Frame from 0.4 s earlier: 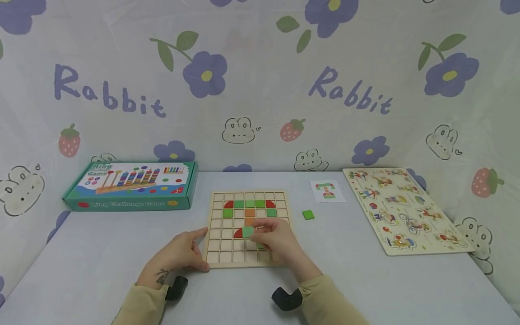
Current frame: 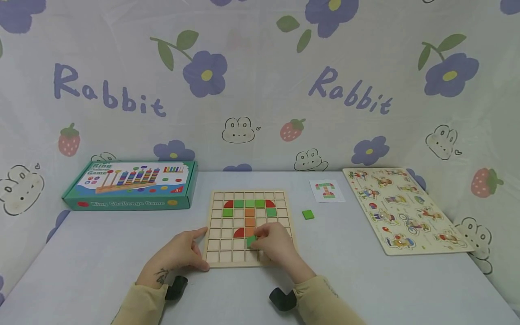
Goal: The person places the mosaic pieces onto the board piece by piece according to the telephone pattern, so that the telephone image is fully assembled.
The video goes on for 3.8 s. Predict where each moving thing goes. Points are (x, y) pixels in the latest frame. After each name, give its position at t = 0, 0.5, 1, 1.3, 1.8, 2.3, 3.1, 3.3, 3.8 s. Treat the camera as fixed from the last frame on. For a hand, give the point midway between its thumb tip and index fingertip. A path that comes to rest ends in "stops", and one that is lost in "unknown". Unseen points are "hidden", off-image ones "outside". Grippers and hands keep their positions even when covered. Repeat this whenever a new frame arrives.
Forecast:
lime green square mosaic tile: (308, 215) (308, 215) (308, 215) (308, 215) (307, 214) (299, 211) (251, 222) (245, 231) (241, 243)
right hand: (257, 234) (257, 236) (274, 218) (305, 206) (309, 211) (304, 208) (257, 214) (252, 221) (247, 232)

